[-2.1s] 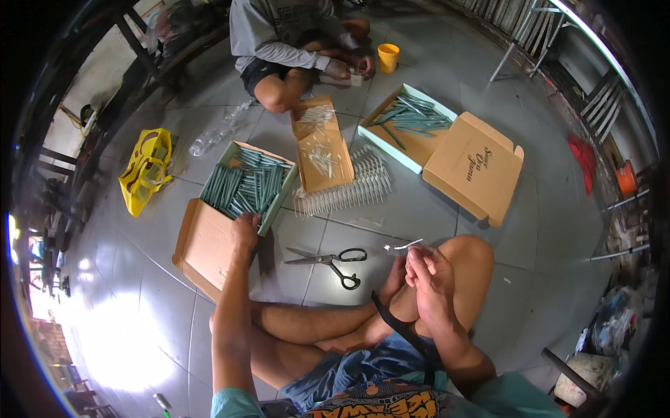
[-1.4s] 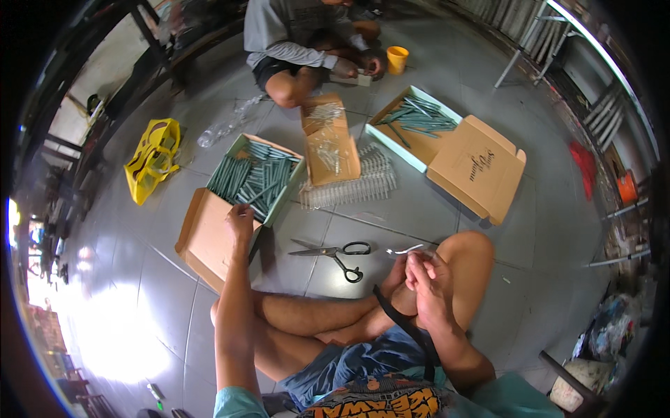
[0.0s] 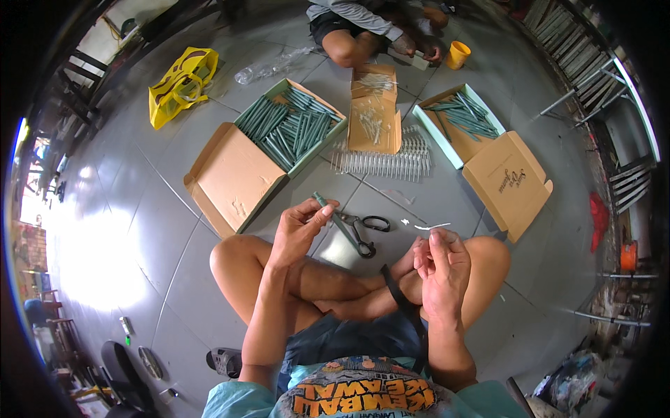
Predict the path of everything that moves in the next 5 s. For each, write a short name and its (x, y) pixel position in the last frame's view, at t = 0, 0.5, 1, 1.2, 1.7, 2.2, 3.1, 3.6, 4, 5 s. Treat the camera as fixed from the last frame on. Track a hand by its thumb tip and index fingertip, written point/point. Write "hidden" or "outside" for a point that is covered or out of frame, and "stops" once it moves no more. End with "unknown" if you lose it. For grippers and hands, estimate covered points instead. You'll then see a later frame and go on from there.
teal pen: (334, 217) (334, 267) (334, 275) (336, 278) (367, 298) (369, 300) (333, 280) (331, 277) (340, 278) (343, 247)
clear sticker strip with white lettering: (428, 227) (388, 265) (385, 259) (376, 262) (381, 270) (389, 257) (394, 276) (393, 291) (390, 295) (376, 273)
left hand: (329, 209)/(333, 204) (332, 241)/(352, 237) (330, 247)/(349, 251) (328, 249)/(349, 254) (350, 265)/(378, 266) (356, 266)/(387, 265) (337, 251)/(338, 266) (364, 278)/(358, 291) (378, 280)/(345, 298) (368, 263)/(368, 271)
right hand: (435, 236)/(429, 233) (402, 272)/(401, 265) (399, 269)/(399, 263) (392, 272)/(395, 268) (392, 289)/(400, 284) (403, 281)/(411, 274) (409, 290)/(412, 285) (405, 294)/(402, 296) (402, 297)/(401, 297) (402, 294)/(395, 297)

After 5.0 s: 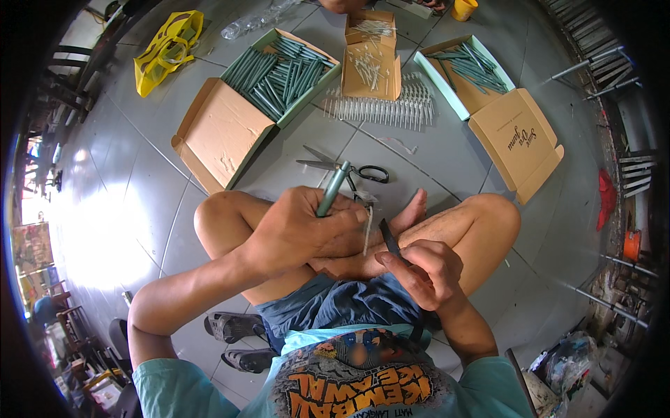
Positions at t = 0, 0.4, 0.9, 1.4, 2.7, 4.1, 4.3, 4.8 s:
teal pen: (329, 198) (312, 212) (307, 225) (304, 212) (369, 227) (388, 229) stops
clear sticker strip with white lettering: (368, 228) (355, 214) (344, 209) (359, 205) (384, 328) (399, 227) stops
left hand: (359, 217)/(359, 226) (335, 229)/(333, 224) (329, 244)/(319, 248) (322, 217)/(332, 210) (357, 211)/(371, 210) (380, 206)/(398, 199) (380, 207)/(401, 205) (382, 203)/(402, 211)
right hand: (399, 254)/(390, 257) (384, 211)/(367, 218) (362, 203)/(352, 215) (379, 208)/(375, 210) (397, 320)/(398, 310) (412, 223)/(407, 215) stops

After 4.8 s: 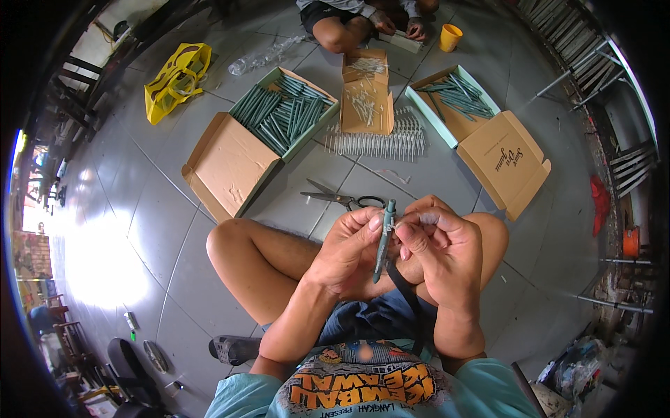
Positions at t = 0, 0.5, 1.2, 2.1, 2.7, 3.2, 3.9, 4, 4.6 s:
teal pen: (384, 241) (383, 240) (385, 242) (386, 244) (387, 244) (385, 240) (361, 203) stops
clear sticker strip with white lettering: (390, 236) (391, 240) (390, 235) (391, 237) (392, 238) (392, 233) (367, 209) stops
left hand: (376, 220)/(393, 226) (374, 218)/(393, 227) (375, 220)/(393, 227) (375, 221)/(396, 227) (379, 221)/(403, 225) (375, 215)/(390, 225) (345, 183)/(362, 186) stops
right hand: (400, 231)/(396, 224) (401, 232)/(397, 226) (400, 228)/(396, 222) (398, 229)/(399, 223) (399, 230)/(400, 221) (403, 234)/(424, 185) (374, 254)/(377, 249) (374, 255)/(377, 250) (371, 248)/(373, 243)

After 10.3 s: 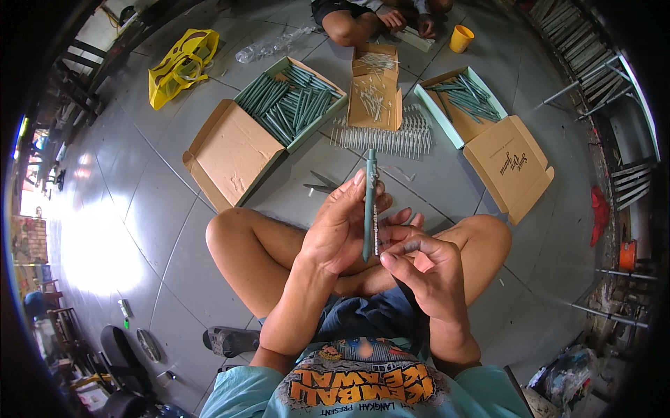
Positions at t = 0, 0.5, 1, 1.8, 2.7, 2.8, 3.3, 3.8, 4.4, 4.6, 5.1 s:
clear sticker strip with white lettering: (376, 215) (372, 207) (370, 206) (370, 207) (371, 207) (371, 207) (373, 208) (374, 209) (369, 202) (370, 201) (370, 193)
right hand: (387, 261)/(383, 258) (381, 249)/(379, 250) (378, 246)/(377, 249) (377, 246)/(376, 247) (377, 245)/(375, 245) (377, 245)/(375, 245) (373, 244)/(377, 247) (372, 242)/(380, 240) (381, 245)/(398, 238) (380, 237)/(390, 221) (370, 231)/(373, 206)

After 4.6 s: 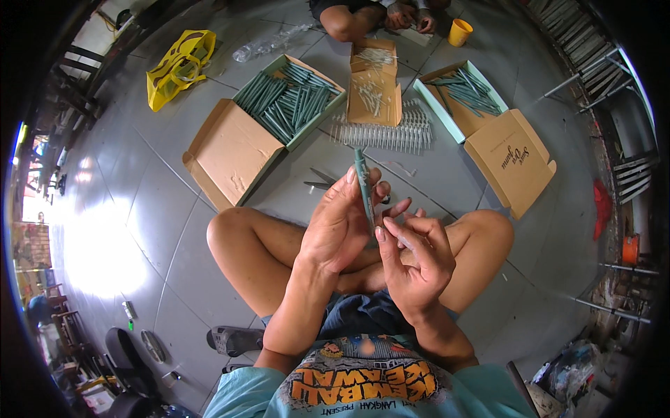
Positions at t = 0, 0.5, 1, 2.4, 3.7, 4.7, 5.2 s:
teal pen: (366, 192) (366, 191) (370, 195) (390, 218) (404, 196) (394, 192) (393, 212)
clear sticker strip with white lettering: (368, 199) (369, 190) (372, 192) hidden hidden (387, 162) (417, 178)
left hand: (351, 178)/(365, 178) (346, 181)/(368, 185) (355, 185)/(376, 185) (376, 196)/(393, 195) (408, 238)/(391, 207) (393, 205)/(400, 198) (395, 218)/(401, 215)
right hand: (380, 234)/(390, 218) (369, 229)/(371, 203) (364, 228)/(374, 195) (393, 204)/(398, 188) (420, 177)/(413, 173) (411, 185)/(411, 177) (406, 199)/(401, 199)

